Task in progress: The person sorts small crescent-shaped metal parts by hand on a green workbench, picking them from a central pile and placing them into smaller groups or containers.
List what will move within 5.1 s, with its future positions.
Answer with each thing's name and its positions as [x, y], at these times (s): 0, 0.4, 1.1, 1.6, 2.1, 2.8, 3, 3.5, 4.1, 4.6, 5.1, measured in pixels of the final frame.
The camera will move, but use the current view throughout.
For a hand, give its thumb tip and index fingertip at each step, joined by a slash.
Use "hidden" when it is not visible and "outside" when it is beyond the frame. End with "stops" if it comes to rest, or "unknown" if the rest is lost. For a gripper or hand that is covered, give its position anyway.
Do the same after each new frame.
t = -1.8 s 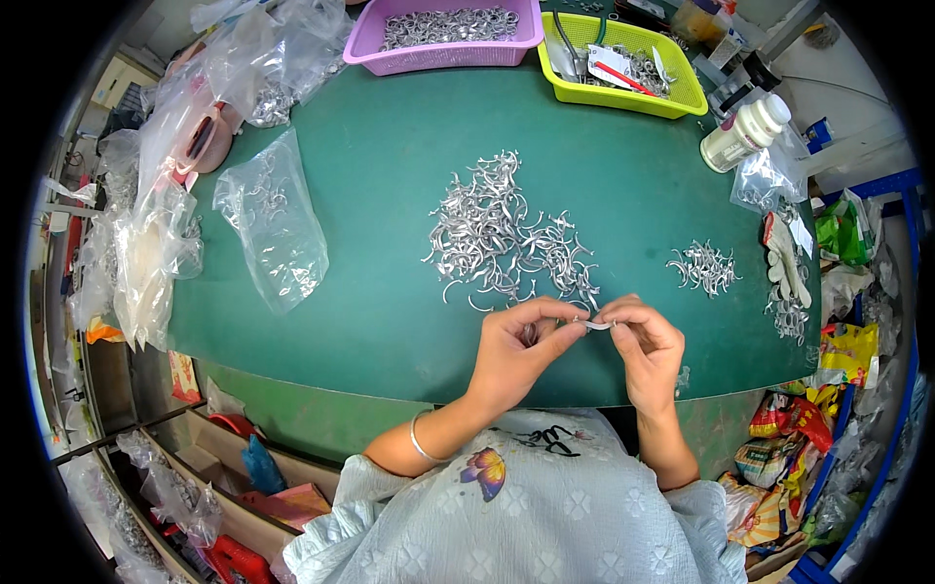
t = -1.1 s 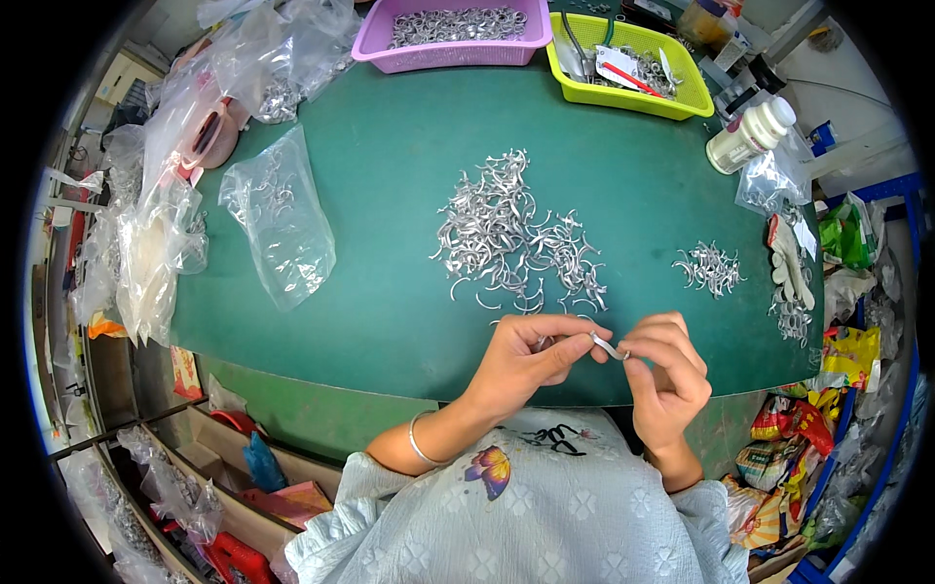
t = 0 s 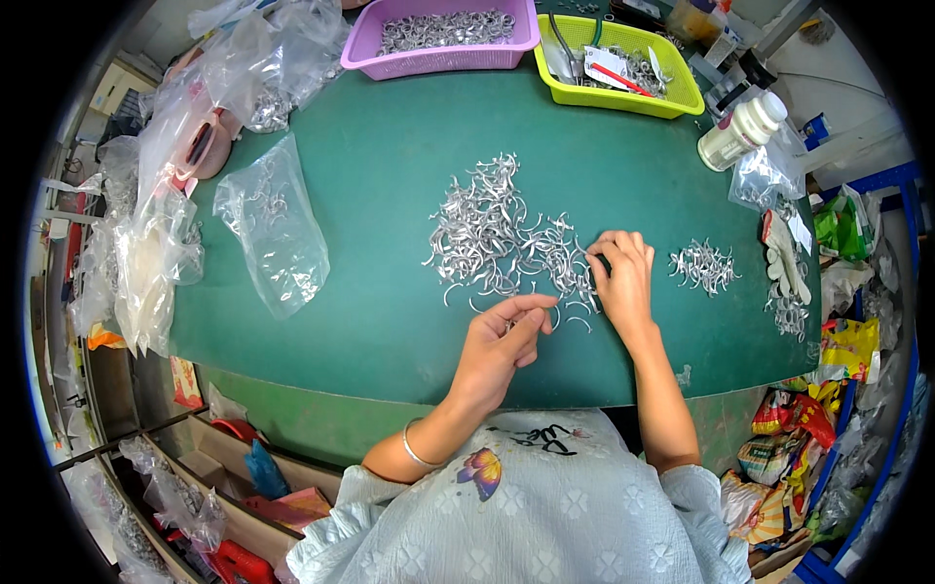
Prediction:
crescent-shaped silver metal part: hidden [577, 287] [591, 336] [591, 345] [589, 342] hidden hidden hidden hidden hidden hidden
crescent-shaped silver metal part: hidden hidden hidden hidden hidden [598, 279] [592, 289] [584, 338] [564, 321] [571, 335] [573, 345]
handful of curved metal parts: [507, 328] [528, 318] [517, 360] [515, 362] [516, 353] [516, 338] [522, 327] [528, 338] [526, 336] [524, 335] [531, 342]
left hand: [539, 312]/[553, 300] [569, 314]/[564, 285] [567, 345]/[571, 333] [571, 355]/[575, 340] [558, 344]/[564, 332] [526, 300]/[548, 303] [551, 311]/[568, 305] [562, 335]/[574, 325] [541, 315]/[554, 311] [552, 331]/[567, 322] [555, 341]/[575, 331]
right hand: [595, 261]/[598, 250] [592, 294]/[593, 284] [594, 343]/[606, 324] [600, 354]/[608, 337] [602, 341]/[603, 328] [603, 285]/[603, 276] [607, 306]/[604, 298] [594, 352]/[599, 338] [623, 307]/[622, 291] [578, 353]/[585, 334] [576, 372]/[582, 352]

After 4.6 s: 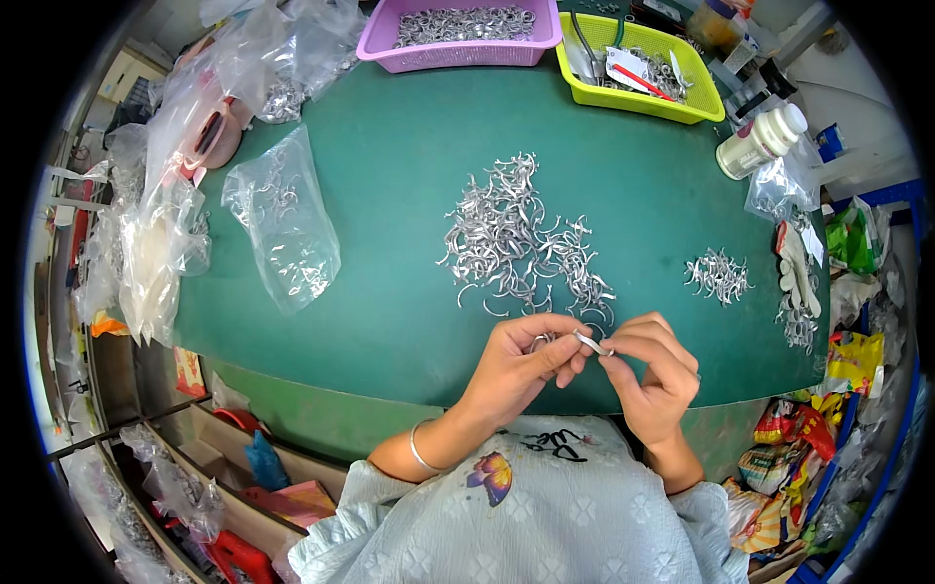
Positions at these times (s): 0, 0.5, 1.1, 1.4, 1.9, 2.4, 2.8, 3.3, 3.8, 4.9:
crescent-shaped silver metal part: [590, 343] [593, 354] [606, 374] [626, 380] [633, 388] hidden hidden hidden hidden hidden
crescent-shaped silver metal part: hidden hidden hidden hidden hidden hidden [610, 286] [600, 337] [602, 347] [596, 361]
handful of curved metal parts: [542, 340] [549, 348] [561, 366] [568, 371] [574, 378] [517, 349] [529, 350] [546, 352] [524, 364] [548, 351]
left hand: [571, 338]/[586, 329] [574, 349]/[594, 339] [591, 367]/[614, 370] [605, 377]/[627, 377] [612, 379]/[635, 376] [534, 312]/[553, 305] [542, 314]/[560, 307] [593, 359]/[590, 329] [579, 356]/[580, 340] [578, 354]/[595, 349]
right hand: [596, 361]/[606, 343] [594, 381]/[603, 362] [599, 398]/[619, 382] [623, 391]/[638, 372] [632, 390]/[641, 376] [664, 289]/[668, 273] [619, 288]/[618, 277] [614, 324]/[607, 309] [611, 348]/[605, 335] [593, 382]/[611, 368]

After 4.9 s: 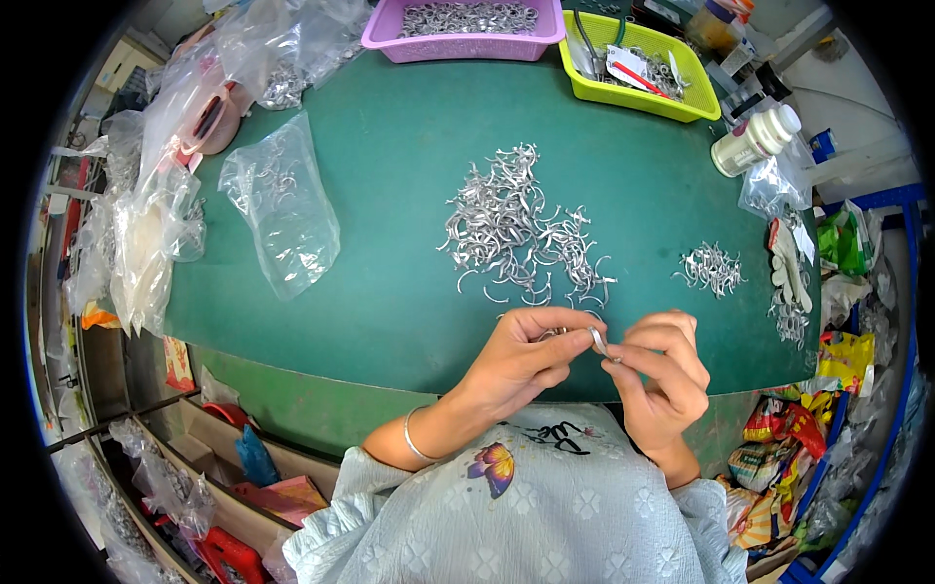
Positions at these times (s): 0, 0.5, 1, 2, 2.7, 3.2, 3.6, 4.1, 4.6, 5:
crescent-shaped silver metal part: [599, 342] [676, 267] hidden hidden hidden hidden hidden hidden hidden hidden
crescent-shaped silver metal part: hidden hidden [608, 293] [590, 341] [679, 275] hidden hidden hidden hidden hidden
crescent-shaped silver metal part: hidden hidden hidden [619, 306] [619, 306] [605, 312] [614, 343] [627, 353] [632, 362] [622, 367]
handful of curved metal parts: [551, 333] [536, 327] [524, 322] [548, 339] hidden hidden [543, 343] [546, 356] stops
left hand: [580, 336]/[597, 331] [539, 298]/[557, 291] [530, 300]/[548, 284] [576, 340]/[591, 334] [545, 304]/[558, 299] [568, 322]/[577, 308] [586, 347]/[593, 337] [595, 362]/[599, 347] [599, 380]/[610, 365] [596, 369]/[602, 358]
right hand: [596, 363]/[615, 348] [679, 272]/[682, 269] [621, 289]/[623, 282] [596, 353]/[607, 340] [687, 276]/[695, 276] [614, 316]/[617, 311] [611, 351]/[611, 334] [627, 360]/[632, 343] [637, 358]/[636, 350] [627, 381]/[638, 367]

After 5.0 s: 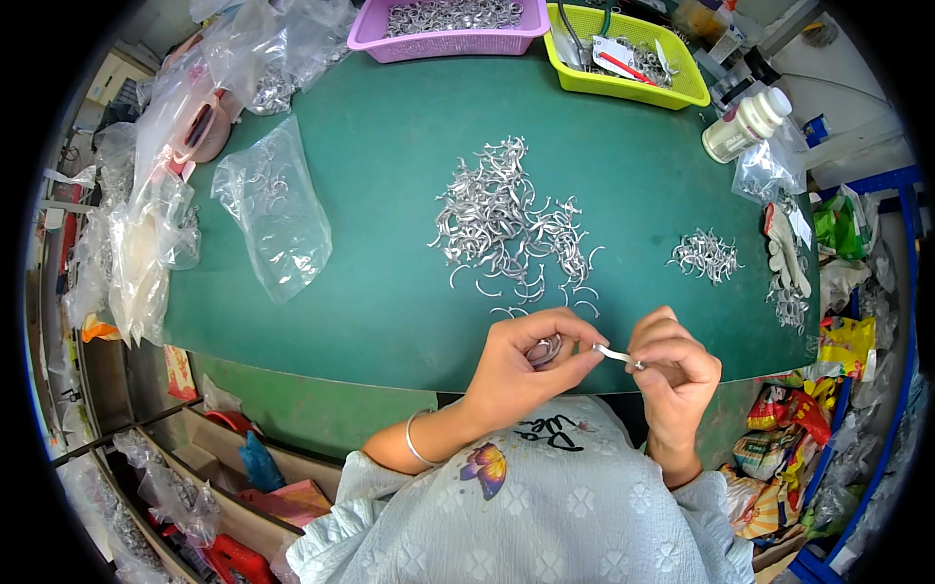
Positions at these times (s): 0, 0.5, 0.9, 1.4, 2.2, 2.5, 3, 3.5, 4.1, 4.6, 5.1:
crescent-shaped silver metal part: [615, 355] [589, 330] [572, 313] [587, 343] [589, 353] [588, 366] hidden hidden hidden hidden hidden
crescent-shaped silver metal part: [593, 253] [593, 253] [595, 249] [597, 255] [597, 323] [589, 351] [596, 314] [591, 331] [598, 344] [589, 349] [562, 336]
handful of curved metal parts: [545, 350] [543, 356] [532, 346] [527, 355] [529, 362] [531, 362] [533, 347] [520, 342] [520, 349] [519, 356] [527, 351]
left hand: [591, 360]/[597, 348] [565, 326]/[569, 343] [549, 317]/[550, 335] [560, 356]/[568, 364] [567, 366]/[575, 367] [569, 361]/[581, 362] [551, 302]/[566, 301] [568, 335]/[574, 322] [579, 367]/[586, 353] [565, 352]/[575, 338] [540, 319]/[548, 330]
right hand: [623, 370]/[633, 356] [606, 330]/[606, 332] [593, 264]/[600, 260] [610, 265]/[613, 263] [631, 323]/[603, 300] [613, 355]/[606, 344] [620, 322]/[618, 307] [605, 335]/[607, 316] [609, 347]/[616, 329] [606, 365]/[625, 349] [589, 336]/[583, 328]

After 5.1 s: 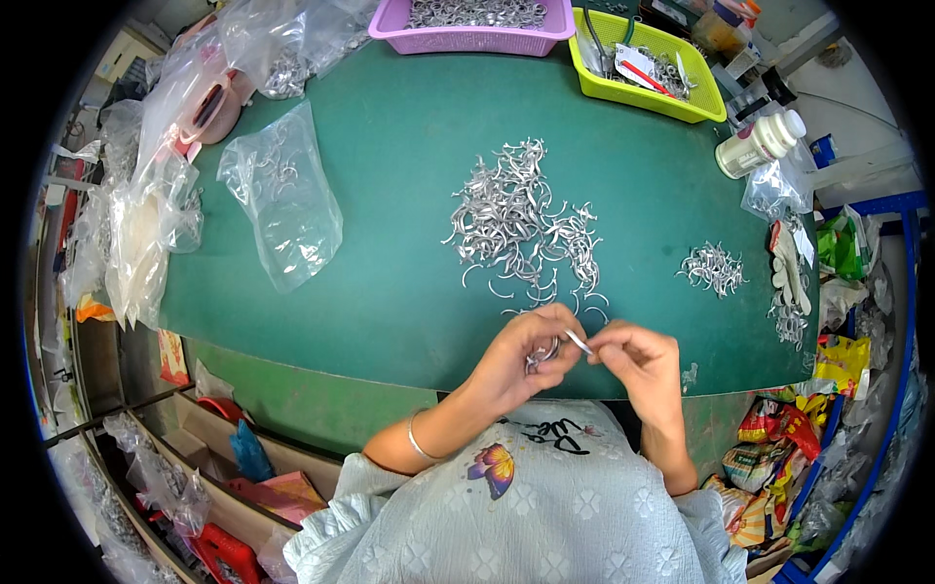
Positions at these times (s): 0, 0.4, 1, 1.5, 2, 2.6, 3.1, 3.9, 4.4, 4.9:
crescent-shaped silver metal part: hidden hidden hidden [592, 230] [599, 310] [618, 341] [713, 271] [725, 269] hidden hidden
handful of curved metal parts: [541, 355] [534, 337] [517, 328] [518, 321] [525, 327] [538, 383] [505, 324] [493, 312] [514, 319] [525, 328]
left hand: [555, 323]/[563, 335] [534, 307]/[542, 321] [518, 278]/[541, 281] [528, 285]/[548, 285] [574, 319]/[577, 300] [597, 375]/[604, 357] [548, 311]/[554, 296] [528, 297]/[534, 288] [551, 314]/[556, 301] [567, 326]/[569, 313]
right hand: [600, 343]/[595, 334] [600, 275]/[607, 268] [587, 298]/[589, 284] [608, 237]/[610, 230] [612, 309]/[612, 297] [623, 340]/[622, 332] [704, 272]/[706, 268] [722, 275]/[724, 275] [768, 314]/[774, 312] [595, 279]/[599, 268]

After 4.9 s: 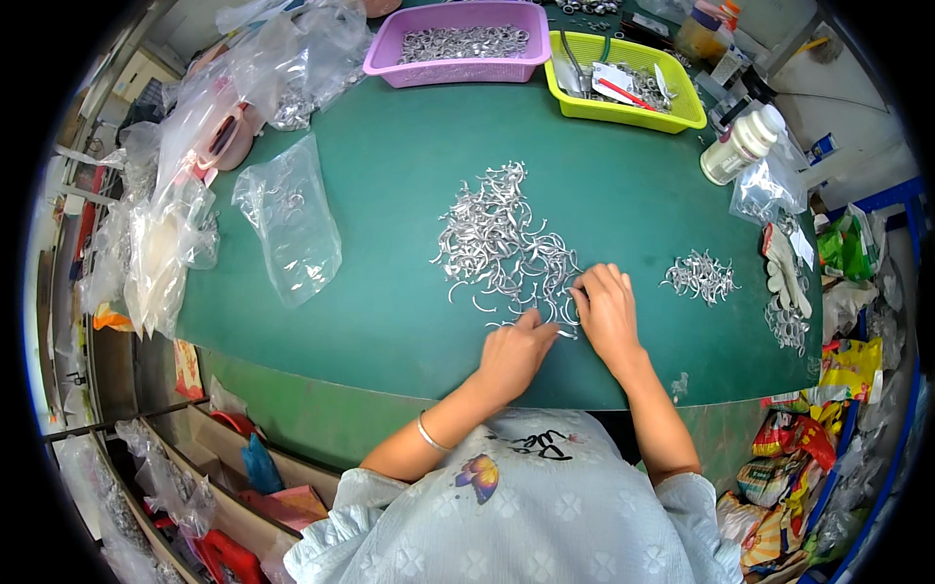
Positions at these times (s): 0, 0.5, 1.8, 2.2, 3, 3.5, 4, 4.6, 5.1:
crescent-shaped silver metal part: hidden [570, 327] [572, 356] [717, 302] hidden hidden hidden hidden hidden
crescent-shaped silver metal part: hidden hidden hidden hidden [573, 271] [747, 323] hidden hidden hidden
handful of curved metal parts: [503, 339] [513, 348] [502, 366] [487, 335] [499, 330] hidden hidden hidden [493, 350]
left hand: [551, 339]/[554, 326] [553, 340]/[558, 320] [552, 358]/[558, 340] [524, 328]/[529, 311] [526, 330]/[530, 314] outside outside [491, 362]/[504, 356] [531, 338]/[532, 308]
right hand: [579, 292]/[582, 282] [574, 330]/[571, 322] [581, 366]/[590, 352] [710, 307]/[712, 305] [572, 282]/[575, 276] [757, 323]/[755, 326] [719, 281]/[725, 274] [516, 308]/[514, 295] [545, 321]/[538, 316]

